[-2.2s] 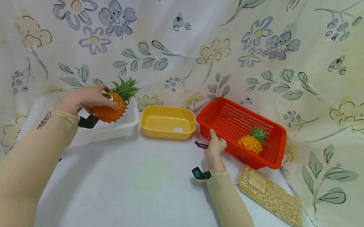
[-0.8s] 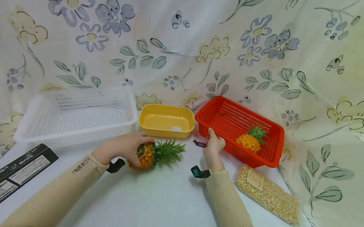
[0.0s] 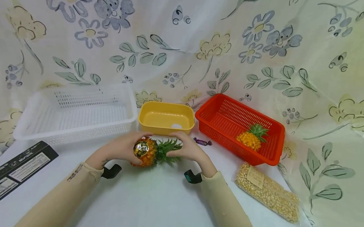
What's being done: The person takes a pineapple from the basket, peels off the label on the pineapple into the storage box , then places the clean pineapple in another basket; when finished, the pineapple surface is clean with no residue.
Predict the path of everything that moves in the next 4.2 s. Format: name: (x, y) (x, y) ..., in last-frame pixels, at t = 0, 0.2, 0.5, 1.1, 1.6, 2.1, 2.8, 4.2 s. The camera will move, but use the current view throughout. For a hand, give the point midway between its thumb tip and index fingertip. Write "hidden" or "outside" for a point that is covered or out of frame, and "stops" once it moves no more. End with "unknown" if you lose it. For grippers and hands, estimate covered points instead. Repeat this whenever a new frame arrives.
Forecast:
small pineapple with green crown: (152, 153) (151, 152) (150, 152) (154, 147) stops
round black and gold label: (142, 149) (141, 147) (141, 147) (145, 141) (149, 137) (149, 136) (147, 137) (161, 104)
left hand: (146, 149) (145, 148) (140, 148) (141, 142) (144, 139) stops
right hand: (168, 144) (166, 147) (168, 147) (172, 142) (176, 138) (171, 126) (148, 132) (161, 109)

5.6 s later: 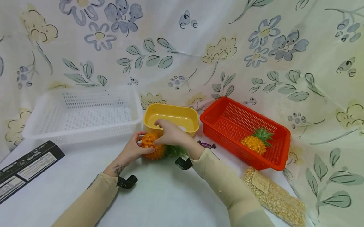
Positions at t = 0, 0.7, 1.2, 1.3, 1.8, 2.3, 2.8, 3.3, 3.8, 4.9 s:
small pineapple with green crown: (159, 148) (160, 145) (161, 146) (161, 146) (161, 146) (159, 149) (153, 164) (162, 167) (162, 166) (159, 164)
left hand: (149, 141) (149, 141) (137, 134) (132, 133) (103, 129) (92, 130) stops
right hand: (153, 134) (149, 144) (146, 145) (146, 146) (146, 147) (144, 152) (147, 170) (161, 177) (160, 176) (156, 163)

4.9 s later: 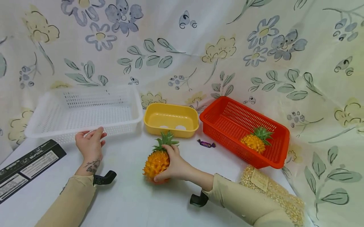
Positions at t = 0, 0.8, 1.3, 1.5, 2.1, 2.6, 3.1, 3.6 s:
small pineapple with green crown: (159, 163) (153, 164) (161, 137) (177, 116) (222, 99) (226, 112) (223, 122) (222, 123)
right hand: (156, 161) (151, 167) (161, 140) (177, 119) (221, 98) (224, 109) (223, 112) unknown

